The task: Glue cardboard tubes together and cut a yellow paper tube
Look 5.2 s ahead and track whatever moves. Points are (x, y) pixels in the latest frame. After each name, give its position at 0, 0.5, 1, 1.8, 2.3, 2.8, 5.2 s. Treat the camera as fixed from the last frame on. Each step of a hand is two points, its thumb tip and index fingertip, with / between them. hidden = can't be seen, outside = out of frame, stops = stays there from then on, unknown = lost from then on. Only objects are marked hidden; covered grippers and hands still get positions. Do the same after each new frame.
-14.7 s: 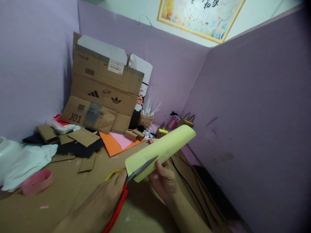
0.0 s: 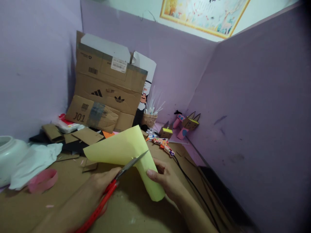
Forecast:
yellow paper-covered cardboard tube: (152, 181) (153, 179) (157, 182) (157, 182) (156, 179) (157, 177) (154, 178)
right hand: (148, 173)/(140, 164) (146, 173)/(141, 160) (153, 171)/(143, 162) (149, 173)/(141, 160) (146, 171)/(143, 157) (151, 167)/(144, 161) (141, 179)/(140, 165)

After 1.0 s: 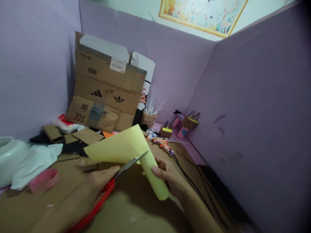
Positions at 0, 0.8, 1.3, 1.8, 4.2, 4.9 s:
yellow paper-covered cardboard tube: (156, 181) (157, 180) (155, 177) (157, 175) (154, 177) (156, 173)
right hand: (152, 169)/(142, 162) (148, 172)/(141, 159) (146, 170)/(143, 157) (151, 165)/(143, 160) (141, 177)/(140, 164) (145, 171)/(142, 156)

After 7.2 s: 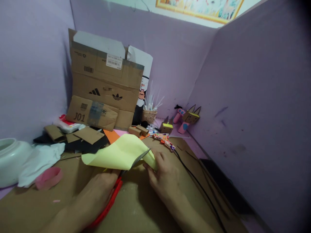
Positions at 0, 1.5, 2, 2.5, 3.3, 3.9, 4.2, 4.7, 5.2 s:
red and yellow handled scissors: (121, 175) (124, 172) (97, 118) (103, 128) (127, 160) (119, 155) (129, 159) stops
yellow paper-covered cardboard tube: (152, 161) (149, 164) (152, 157) (149, 164) (138, 188) (156, 163) (155, 169) stops
yellow paper sheet: (119, 152) (116, 150) (106, 142) (86, 171) stops
left hand: (114, 180)/(125, 178) (116, 188)/(128, 182) (94, 119)/(96, 118) (113, 133)/(111, 127) (138, 172)/(135, 155) (120, 158)/(130, 149) (119, 167)/(134, 152) (118, 166)/(133, 154) (116, 166)/(131, 152)
right hand: (148, 164)/(149, 151) (146, 167)/(147, 152) (146, 162)/(148, 148) (143, 175)/(142, 161) (144, 183)/(131, 163) (159, 164)/(150, 156) (158, 169)/(147, 165) (154, 173)/(145, 166) (153, 172)/(145, 163)

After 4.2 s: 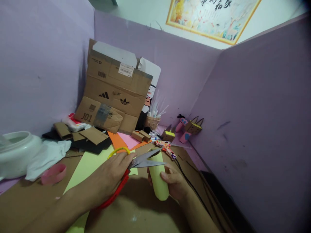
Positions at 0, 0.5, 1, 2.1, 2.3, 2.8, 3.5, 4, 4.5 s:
yellow paper-covered cardboard tube: (158, 175) (156, 176) (156, 174) (164, 168) (165, 168) (164, 168) (165, 165) stops
left hand: (122, 170)/(138, 157) (122, 169)/(137, 159) (120, 168)/(135, 156) (121, 167)/(134, 157) (121, 167)/(134, 158) (122, 168)/(134, 163) (122, 168)/(135, 159) stops
right hand: (162, 176)/(150, 171) (158, 179)/(148, 171) (156, 178)/(148, 169) (166, 170)/(157, 161) (166, 171)/(157, 161) (166, 171)/(156, 162) (164, 169)/(157, 160) (162, 170)/(157, 163) (158, 168)/(155, 152)

